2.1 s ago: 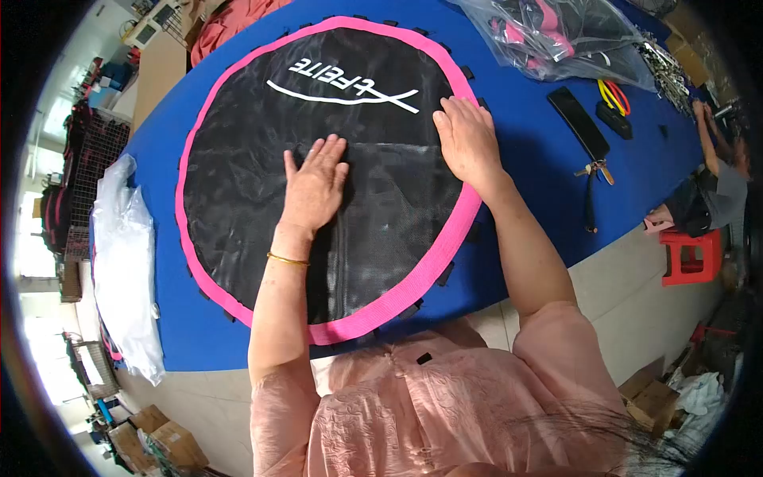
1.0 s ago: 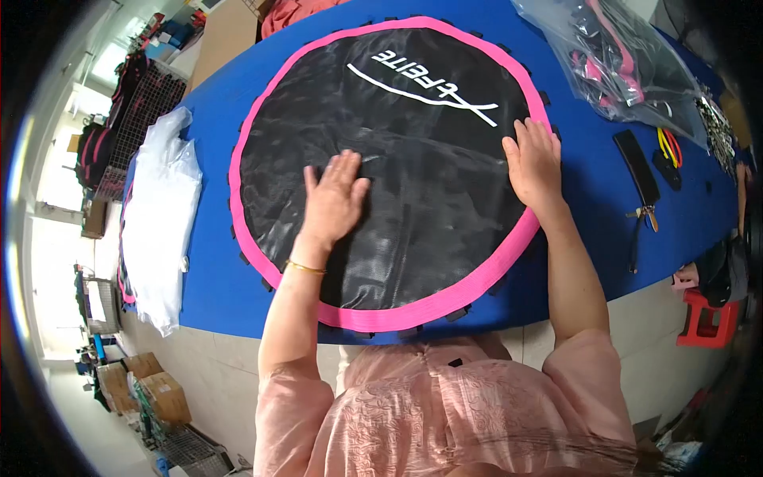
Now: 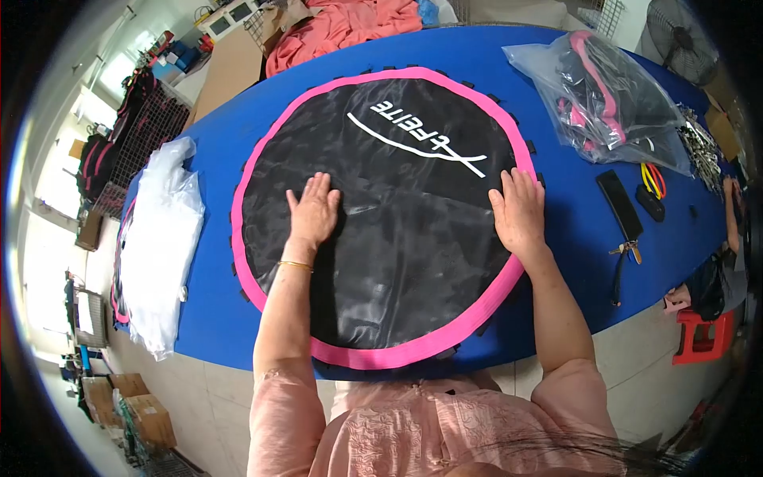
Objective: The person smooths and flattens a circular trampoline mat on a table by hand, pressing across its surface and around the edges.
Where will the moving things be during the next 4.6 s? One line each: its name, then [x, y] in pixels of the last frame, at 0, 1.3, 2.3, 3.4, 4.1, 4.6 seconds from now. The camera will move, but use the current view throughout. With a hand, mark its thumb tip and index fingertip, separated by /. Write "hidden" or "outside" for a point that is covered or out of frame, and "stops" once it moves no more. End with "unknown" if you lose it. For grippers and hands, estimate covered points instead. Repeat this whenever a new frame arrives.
left hand: [335, 193]/[325, 174] [328, 195]/[313, 178] [441, 210]/[432, 183] [400, 290]/[394, 254] [361, 303]/[341, 269] [380, 329]/[348, 289]
right hand: [494, 192]/[507, 172] [495, 192]/[506, 172] [510, 182]/[512, 170] [502, 187]/[507, 172] [498, 190]/[506, 171] [493, 171]/[503, 150]

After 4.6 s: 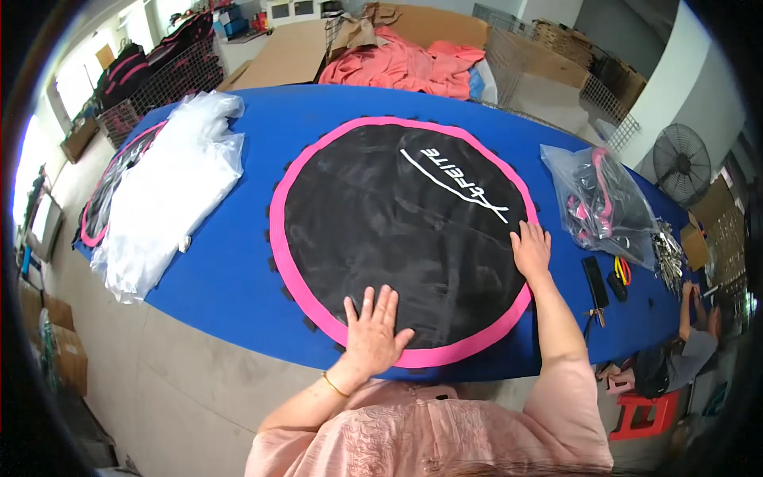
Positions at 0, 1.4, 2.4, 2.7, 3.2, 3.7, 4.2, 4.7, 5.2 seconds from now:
small black ring: hidden hidden [400, 305] [445, 288] [435, 250] [426, 218] [406, 212] [370, 212] [325, 201]
left hand: [411, 331]/[392, 291] [413, 340]/[403, 302] [367, 326]/[358, 302] [376, 350]/[357, 311] [392, 359]/[379, 325] [364, 325]/[344, 298] [362, 327]/[344, 299] unknown
right hand: [516, 234]/[525, 221] [610, 363]/[615, 369] [408, 331]/[403, 320] [444, 309]/[441, 296] [495, 270]/[503, 259] [423, 240]/[430, 222] [404, 233]/[406, 216] [372, 234]/[373, 217] [328, 222]/[327, 205]

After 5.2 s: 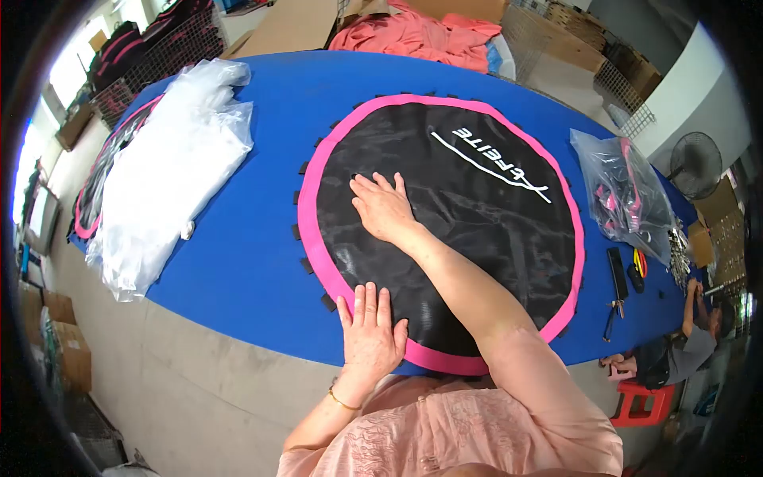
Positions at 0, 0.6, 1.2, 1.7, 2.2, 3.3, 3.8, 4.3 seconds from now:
small black ring: [354, 178] [323, 212] [337, 246] [392, 201] [405, 190] hidden [446, 199] [444, 199]
right hand: [358, 202]/[356, 182] [335, 235]/[326, 219] [355, 266]/[343, 251] [394, 227]/[394, 207] [402, 212]/[406, 192] [474, 238]/[479, 221] [445, 227]/[446, 207] [446, 225]/[444, 208]

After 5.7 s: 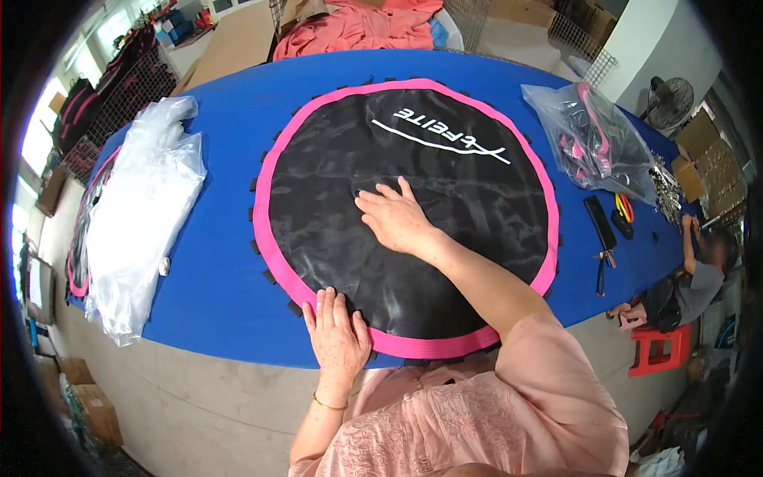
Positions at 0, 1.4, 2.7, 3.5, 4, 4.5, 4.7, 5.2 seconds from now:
small black ring: [359, 193] [414, 179] hidden [380, 174] [348, 173] [359, 182] stops
right hand: [369, 219]/[361, 201] [415, 204]/[416, 186] [456, 195]/[459, 179] [383, 197]/[382, 178] [351, 198]/[350, 179] [366, 208]/[361, 190] stops

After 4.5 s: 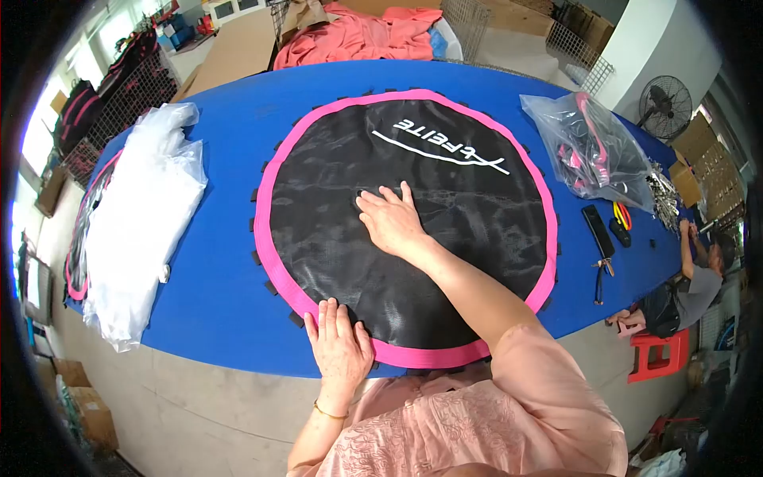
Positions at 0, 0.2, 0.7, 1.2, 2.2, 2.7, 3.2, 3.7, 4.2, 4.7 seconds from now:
small black ring: [360, 193] [358, 195] [355, 194] [356, 210] [383, 187] [412, 206] [411, 217] [398, 205] [439, 204] [434, 208]
right hand: [366, 219]/[362, 201] [364, 219]/[360, 202] [362, 219]/[357, 203] [365, 236]/[359, 217] [393, 210]/[386, 194] [422, 228]/[414, 214] [424, 239]/[414, 225] [410, 227]/[401, 212] [447, 227]/[440, 212] [443, 230]/[436, 217]

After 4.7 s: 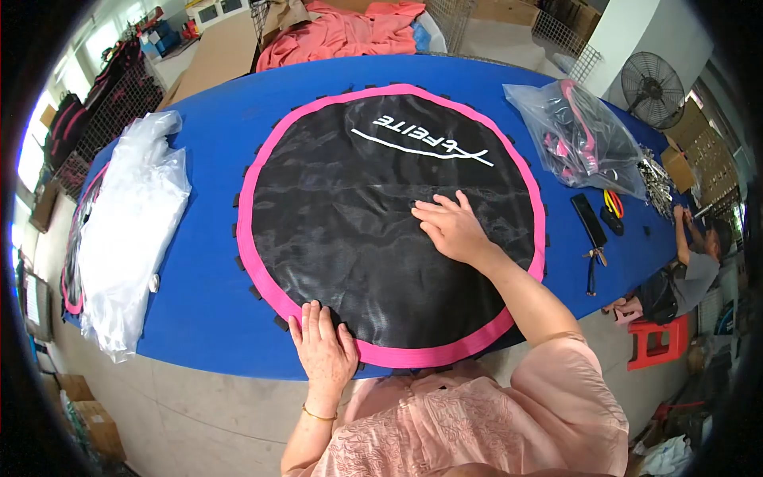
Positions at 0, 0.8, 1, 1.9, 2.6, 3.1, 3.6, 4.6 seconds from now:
small black ring: [415, 204] [376, 191] [403, 179] hidden [393, 205] [370, 199] [323, 193] [422, 194]
right hand: [425, 226]/[417, 213] [386, 214]/[377, 200] [409, 199]/[403, 185] [407, 222]/[404, 208] [402, 227]/[394, 213] [379, 219]/[372, 206] [336, 215]/[327, 200] [428, 214]/[424, 199]

